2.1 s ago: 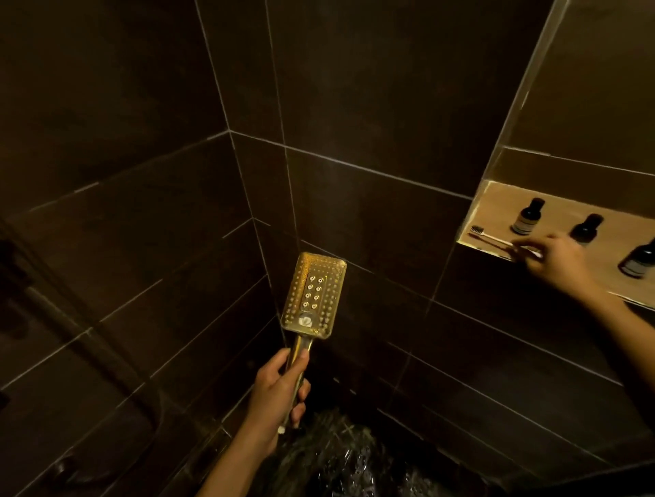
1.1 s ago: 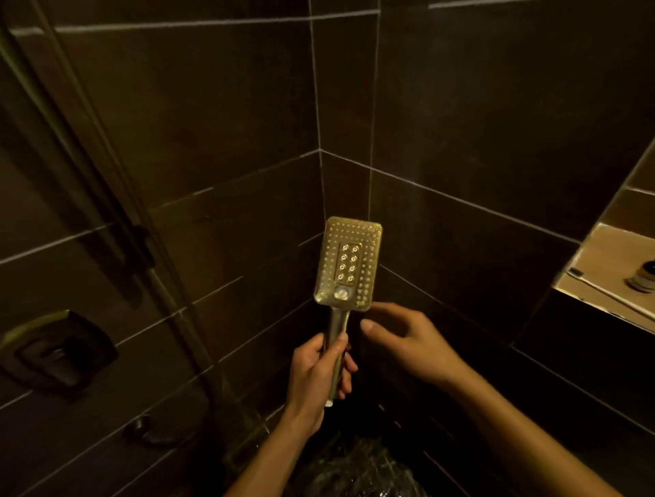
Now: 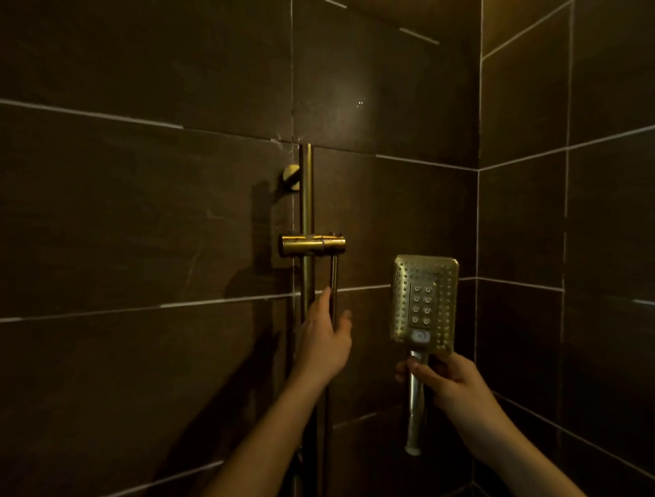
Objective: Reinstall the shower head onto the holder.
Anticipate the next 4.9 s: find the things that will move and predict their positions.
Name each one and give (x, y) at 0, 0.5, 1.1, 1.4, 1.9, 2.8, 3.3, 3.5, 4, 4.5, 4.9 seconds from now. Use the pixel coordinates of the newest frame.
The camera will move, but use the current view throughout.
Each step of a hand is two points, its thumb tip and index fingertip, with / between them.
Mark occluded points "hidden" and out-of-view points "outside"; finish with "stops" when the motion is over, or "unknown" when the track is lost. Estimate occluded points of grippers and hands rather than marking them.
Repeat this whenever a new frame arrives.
rectangular metal shower head: (422, 323) (424, 334) (439, 324) (441, 354) (404, 450) outside outside outside outside outside outside
metal shower hose: (334, 292) (336, 278) (361, 271) (366, 365) outside outside outside outside outside outside outside
left hand: (348, 308)/(330, 281) (337, 275)/(346, 278) (364, 268)/(374, 275) (373, 361)/(370, 366) outside outside outside outside outside outside outside
right hand: (411, 362)/(405, 355) (418, 376)/(411, 363) (432, 362)/(425, 348) (432, 392)/(424, 379) (400, 494)/(392, 484) outside outside outside outside outside outside

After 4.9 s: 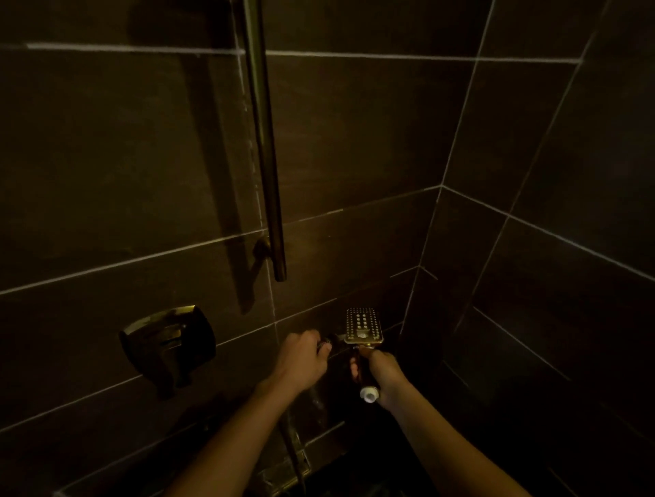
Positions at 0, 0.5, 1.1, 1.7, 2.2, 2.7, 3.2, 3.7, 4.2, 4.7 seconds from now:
rectangular metal shower head: (363, 334) (382, 328) (385, 333) (384, 336) (388, 330) (393, 319) (399, 320) (397, 322) (388, 321) (387, 316)
metal shower hose: (290, 436) (302, 432) (320, 421) (319, 436) (323, 427) (333, 422) (333, 426) (320, 432) (317, 425) (318, 414)
left hand: (328, 340)/(323, 342) (347, 325)/(342, 327) (365, 314)/(357, 318) (358, 315)/(351, 318) (372, 313)/(365, 317) (385, 318)/(379, 320) (387, 324)/(382, 328) (368, 326)/(361, 330) (362, 310)/(355, 314) (356, 299)/(349, 305)
right hand: (361, 353)/(350, 356) (380, 346)/(371, 351) (384, 352)/(377, 356) (386, 356)/(376, 358) (387, 348)/(376, 350) (393, 338)/(382, 340) (396, 339)/(386, 338) (396, 340)/(386, 341) (386, 340)/(376, 344) (388, 334)/(377, 338)

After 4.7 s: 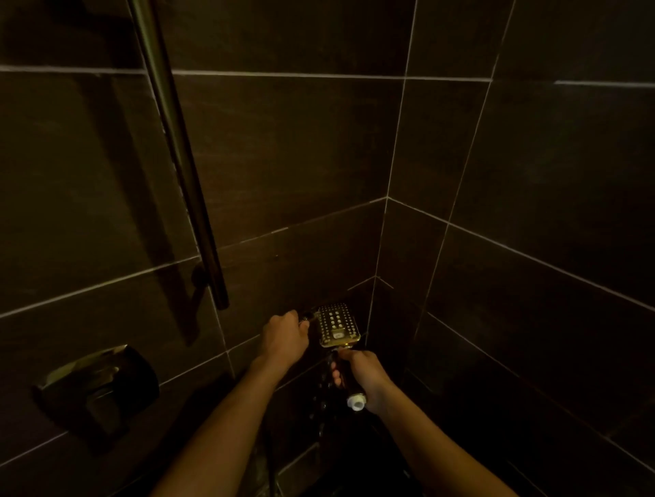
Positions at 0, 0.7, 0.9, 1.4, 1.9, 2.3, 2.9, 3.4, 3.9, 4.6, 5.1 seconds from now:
rectangular metal shower head: (339, 334) (333, 329) (328, 318) (317, 280) (305, 282) (306, 283) (320, 273) (345, 254) (368, 228) (392, 218) (362, 238)
metal shower hose: (269, 451) (288, 353) (251, 361) (150, 408) (110, 495) (108, 490) (167, 476) (279, 442) (324, 438) (354, 445) (340, 456)
left hand: (306, 320)/(299, 326) (301, 346)/(298, 352) (262, 353)/(259, 362) (161, 404)/(160, 412) (134, 424)/(131, 431) (136, 423)/(135, 429) (198, 411)/(202, 411) (299, 390)/(299, 393) (355, 367)/(357, 365) (369, 372)/(379, 371) (365, 391)/(370, 386)
right hand: (340, 353)/(330, 358) (331, 347)/(321, 351) (325, 339)/(317, 342) (312, 306)/(306, 302) (301, 309)/(292, 299) (302, 309)/(292, 299) (313, 302)/(305, 291) (341, 287)/(331, 276) (360, 267)/(351, 252) (376, 260)/(364, 248) (368, 299)/(353, 265)

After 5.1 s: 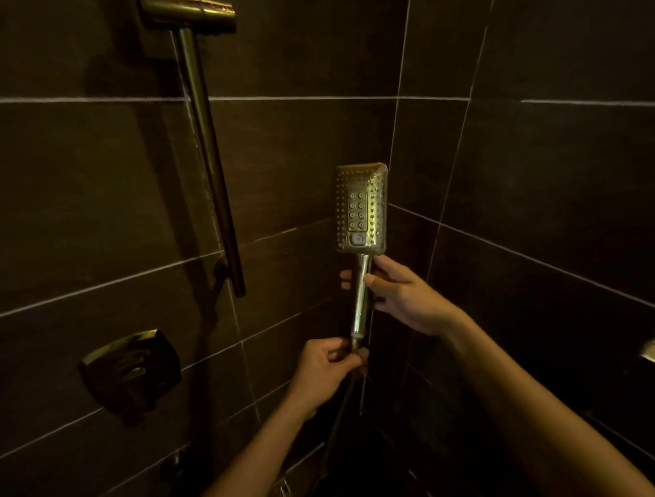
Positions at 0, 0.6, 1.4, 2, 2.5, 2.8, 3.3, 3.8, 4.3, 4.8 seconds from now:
rectangular metal shower head: (360, 227) (326, 248) (351, 249) (372, 263) (338, 247) (330, 241) (293, 256) (314, 247) (334, 256) (317, 255)
metal shower hose: (344, 405) (335, 424) (328, 427) (315, 424) (330, 429) (326, 428) (317, 440) (319, 444) (304, 448) (311, 447)
left hand: (365, 354)/(368, 350) (353, 364)/(353, 361) (348, 374)/(347, 372) (336, 371)/(339, 371) (347, 369)/(347, 366) (347, 366)/(344, 363) (332, 373)/(322, 372) (337, 380)/(322, 373) (324, 381)/(321, 375) (333, 383)/(328, 374)
right hand: (365, 277)/(353, 250) (325, 302)/(329, 290) (323, 304)/(318, 286) (336, 312)/(330, 301) (322, 305)/(326, 288) (323, 302)/(319, 279) (310, 310)/(303, 295) (297, 318)/(293, 294) (304, 321)/(299, 293) (295, 323)/(302, 306)

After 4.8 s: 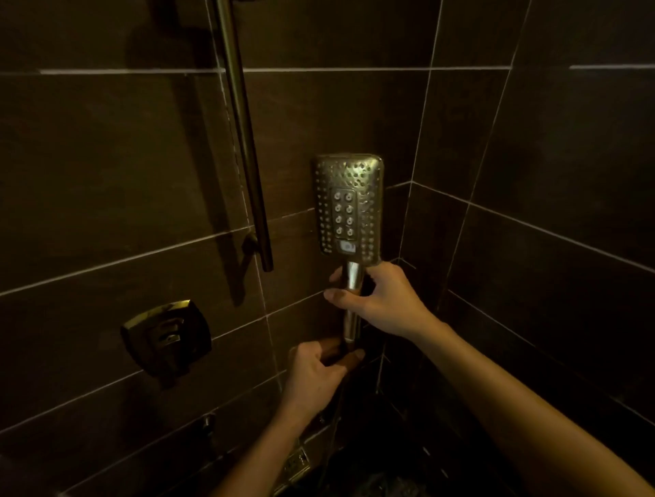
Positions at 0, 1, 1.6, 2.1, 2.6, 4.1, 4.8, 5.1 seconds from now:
rectangular metal shower head: (349, 227) (324, 224) (360, 216) (360, 217) (365, 218) (357, 218) (366, 212) (353, 221)
metal shower hose: (340, 410) (337, 409) (340, 406) (339, 406) (337, 409) (333, 423) (331, 418) (346, 418)
left hand: (361, 352)/(356, 345) (356, 352)/(345, 350) (361, 349)/(345, 338) (356, 349)/(353, 352) (357, 354)/(353, 351) (351, 355)/(344, 355) (357, 362)/(360, 366) (377, 375)/(389, 385)
right hand: (327, 293)/(333, 277) (323, 296)/(334, 285) (331, 272)/(331, 260) (332, 282)/(338, 263) (332, 281)/(325, 272) (318, 287)/(325, 291) (331, 277)/(339, 280) (319, 270)/(340, 294)

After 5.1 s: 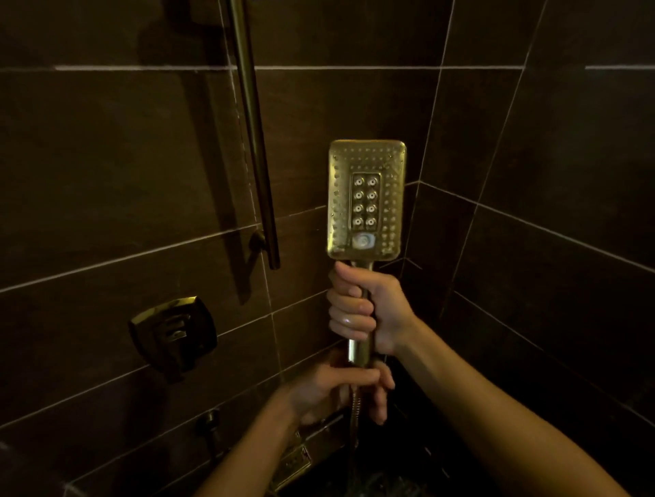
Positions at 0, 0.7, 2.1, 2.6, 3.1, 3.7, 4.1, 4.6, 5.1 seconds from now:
rectangular metal shower head: (364, 221) (346, 252) (386, 297) (382, 306) (371, 309) (372, 316) (359, 316) (358, 314) (388, 288)
metal shower hose: (355, 418) (324, 433) (338, 458) (327, 450) (335, 463) (331, 456) (326, 463) (323, 450) (357, 421)
left hand: (387, 376)/(398, 386) (343, 367)/(343, 363) (184, 364)/(176, 357) (184, 366)/(176, 358) (187, 370)/(183, 367) (182, 360)/(186, 363) (185, 358)/(190, 356) (210, 375)/(209, 368) (341, 348)/(346, 341)
right hand: (329, 270)/(351, 294) (321, 286)/(330, 301) (375, 317)/(379, 320) (369, 327)/(371, 328) (361, 332)/(363, 332) (358, 339)/(360, 343) (352, 338)/(356, 342) (352, 338)/(356, 336) (379, 311)/(372, 307)

